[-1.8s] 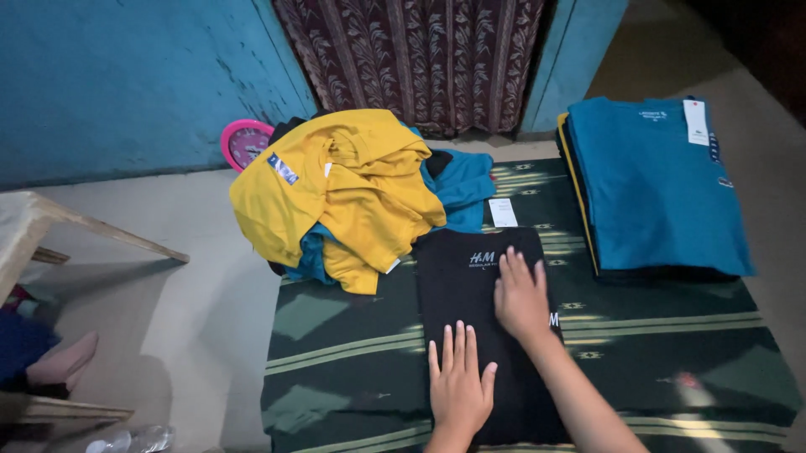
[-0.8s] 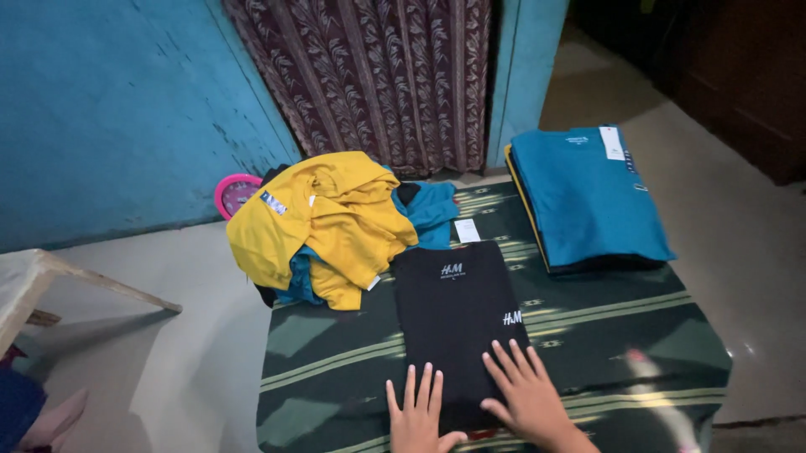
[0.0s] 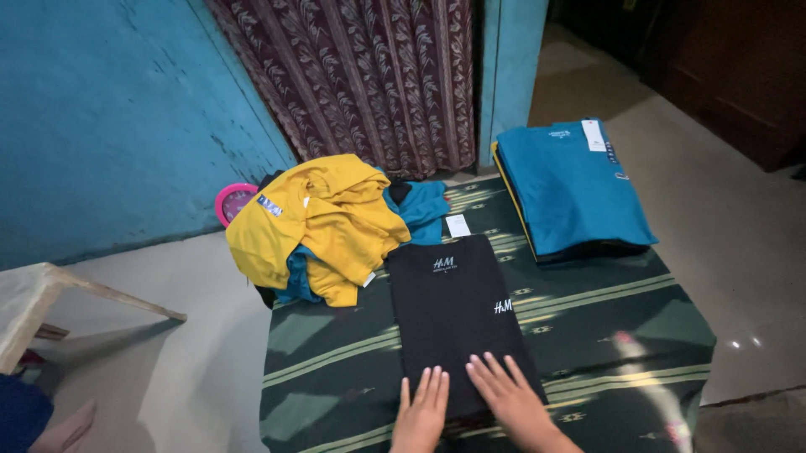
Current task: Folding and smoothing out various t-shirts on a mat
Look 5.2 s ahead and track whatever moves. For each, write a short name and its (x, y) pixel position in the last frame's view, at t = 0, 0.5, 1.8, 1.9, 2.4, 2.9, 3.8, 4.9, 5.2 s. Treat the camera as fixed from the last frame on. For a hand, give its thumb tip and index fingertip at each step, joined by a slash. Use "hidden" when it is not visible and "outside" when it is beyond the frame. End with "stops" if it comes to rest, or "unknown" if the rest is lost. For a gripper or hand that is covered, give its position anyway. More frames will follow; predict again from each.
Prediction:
black H&M t-shirt: (458, 322) (458, 322) (458, 322) (458, 322) (449, 328) (485, 302) (604, 139) (570, 202) (571, 189)
left hand: (435, 412)/(444, 376) (422, 418)/(428, 394) (407, 306)/(386, 300) (406, 306)/(392, 303) (402, 307)/(394, 305) (427, 266)/(409, 256) (547, 108)/(549, 94) (564, 152)/(539, 141) (571, 173)/(552, 158)
right hand: (504, 403)/(469, 366) (524, 412)/(504, 378) (476, 290)/(498, 265) (484, 287)/(508, 275) (483, 287)/(488, 282) (537, 252)/(532, 247) (672, 92)/(656, 76) (576, 150)/(591, 139) (582, 161)/(593, 153)

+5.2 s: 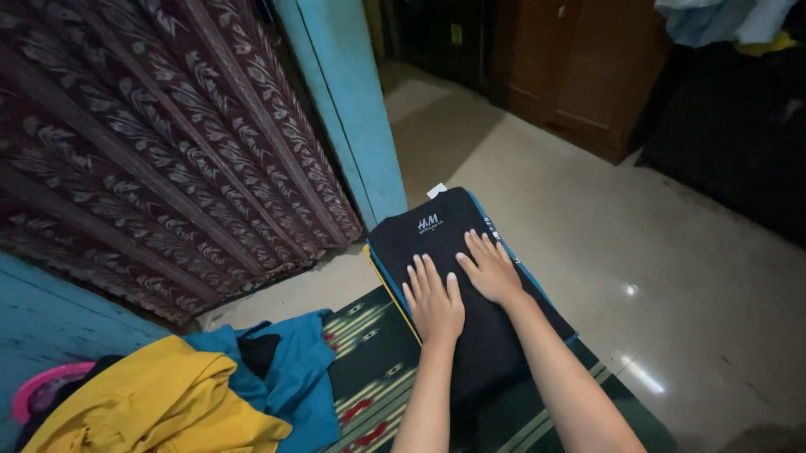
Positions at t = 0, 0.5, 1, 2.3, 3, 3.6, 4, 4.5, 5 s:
yellow t-shirt: (157, 405) (157, 405) (157, 405) (157, 405) (177, 445) outside outside outside outside
left hand: (451, 275)/(425, 258) (473, 373)/(439, 341) outside outside outside outside outside outside outside
right hand: (458, 255)/(467, 235) (519, 309)/(523, 286) (529, 437)/(540, 400) (190, 400)/(180, 387) (211, 389)/(213, 379) (376, 417)/(364, 410) outside outside/(562, 440) outside

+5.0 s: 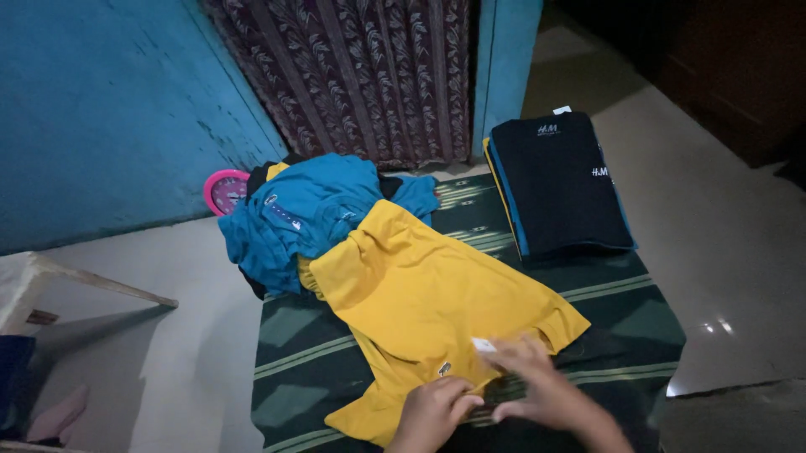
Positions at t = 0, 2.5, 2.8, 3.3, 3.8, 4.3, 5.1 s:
yellow t-shirt: (435, 312) (459, 333) (484, 353) (494, 369) (493, 373) (483, 380) (463, 358)
left hand: (478, 400)/(470, 396) (241, 281)/(199, 270) (325, 280)/(328, 271) (363, 409)/(324, 409) (306, 427)/(299, 433) (292, 449)/outside (301, 325)/(293, 325)
right hand: (496, 421)/(480, 356) (754, 195)/(761, 190) (635, 275)/(637, 264) (660, 383)/(680, 396) (696, 398)/(709, 415) (709, 397)/(741, 405) (580, 346)/(590, 352)

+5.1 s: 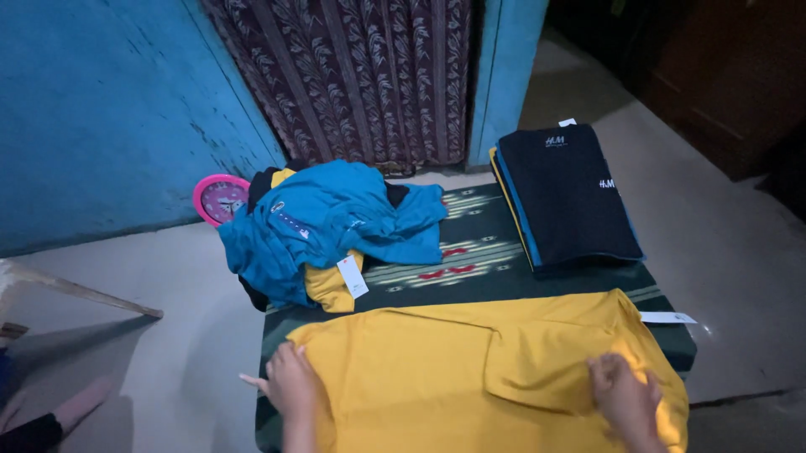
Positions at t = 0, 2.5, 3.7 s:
yellow t-shirt: (472, 377) (485, 387) (500, 381)
right hand: (591, 361)/(600, 367) (669, 374)/(705, 357) (445, 339)/(443, 307)

